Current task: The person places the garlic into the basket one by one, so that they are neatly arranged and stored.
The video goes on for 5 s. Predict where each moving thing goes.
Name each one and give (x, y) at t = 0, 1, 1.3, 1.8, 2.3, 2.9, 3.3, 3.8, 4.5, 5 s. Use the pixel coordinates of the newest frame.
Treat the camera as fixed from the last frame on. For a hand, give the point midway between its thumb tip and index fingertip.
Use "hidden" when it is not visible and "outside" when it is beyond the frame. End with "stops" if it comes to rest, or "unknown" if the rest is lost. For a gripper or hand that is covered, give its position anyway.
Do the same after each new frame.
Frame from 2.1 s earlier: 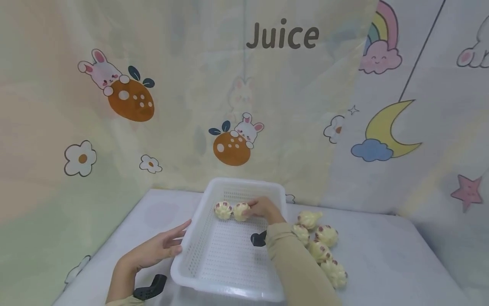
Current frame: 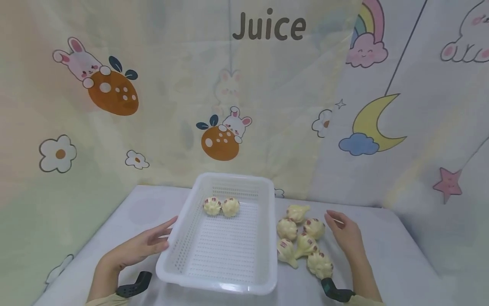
pale yellow garlic bulb with purple marks: (313, 228) (313, 228) (314, 228) (315, 229) (317, 231) (319, 229) (322, 224) (321, 220) (319, 216) (317, 213)
right hand: (330, 213) (318, 224) (318, 225) (319, 228) (321, 232) (326, 230) (330, 226) (330, 222) (328, 218) (326, 216)

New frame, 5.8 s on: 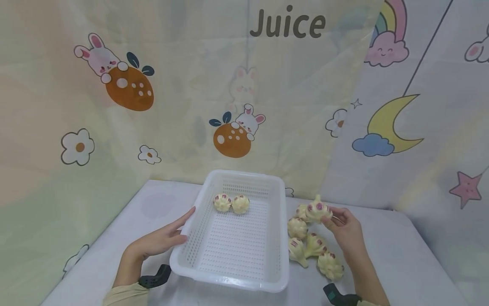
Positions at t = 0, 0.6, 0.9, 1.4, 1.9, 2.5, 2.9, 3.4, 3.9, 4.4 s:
pale yellow garlic bulb with purple marks: (319, 211) (305, 211) (296, 214) (286, 218) (271, 218) (249, 207) (242, 201) (233, 191) (228, 200) (224, 205)
right hand: (328, 213) (314, 213) (304, 215) (293, 217) (277, 219) (255, 208) (248, 204) (239, 195) (234, 203) (232, 210)

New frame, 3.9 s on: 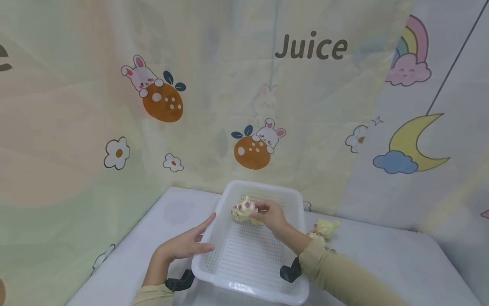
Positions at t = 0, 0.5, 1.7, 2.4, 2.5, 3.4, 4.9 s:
pale yellow garlic bulb with purple marks: (247, 209) (243, 214) (239, 229) stops
right hand: (253, 212) (251, 218) (244, 231) (241, 231) (239, 231) (241, 228) (258, 221)

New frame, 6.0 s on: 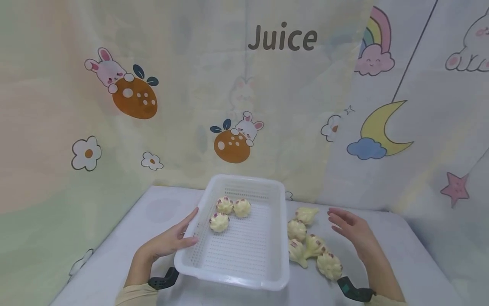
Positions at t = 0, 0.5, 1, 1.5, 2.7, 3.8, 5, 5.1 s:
pale yellow garlic bulb with purple marks: (329, 265) (329, 265) (329, 265) (329, 267) (342, 262) (338, 242) (330, 231) (329, 229)
right hand: (334, 213) (334, 241) (334, 259) (331, 263) (342, 260) (341, 242) (335, 232) (333, 230)

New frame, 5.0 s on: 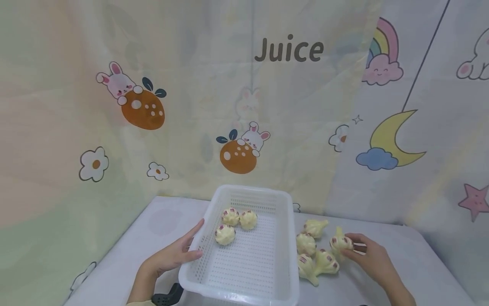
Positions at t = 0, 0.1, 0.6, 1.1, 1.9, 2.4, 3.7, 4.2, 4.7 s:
pale yellow garlic bulb with purple marks: (342, 244) (340, 242) (325, 237) (318, 236) (305, 233) (284, 225) (253, 226) (249, 236) (251, 239)
right hand: (346, 245) (344, 244) (330, 237) (322, 235) (310, 234) (289, 226) (258, 229) (253, 239) (256, 240)

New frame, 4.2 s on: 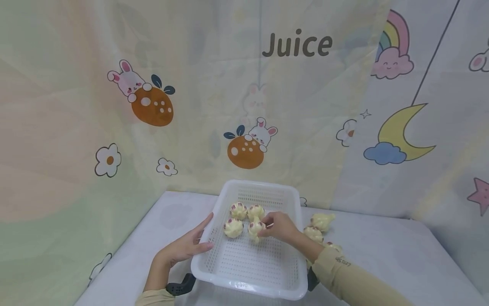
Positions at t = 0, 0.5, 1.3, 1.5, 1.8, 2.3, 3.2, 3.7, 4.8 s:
pale yellow garlic bulb with purple marks: (334, 250) (334, 250) (334, 250) (334, 250) (334, 250) (334, 250) (335, 252) (341, 256) (352, 261)
right hand: (261, 233) (263, 234) (263, 231) (264, 229) (265, 223) (307, 219) (332, 244) (336, 251) (346, 259)

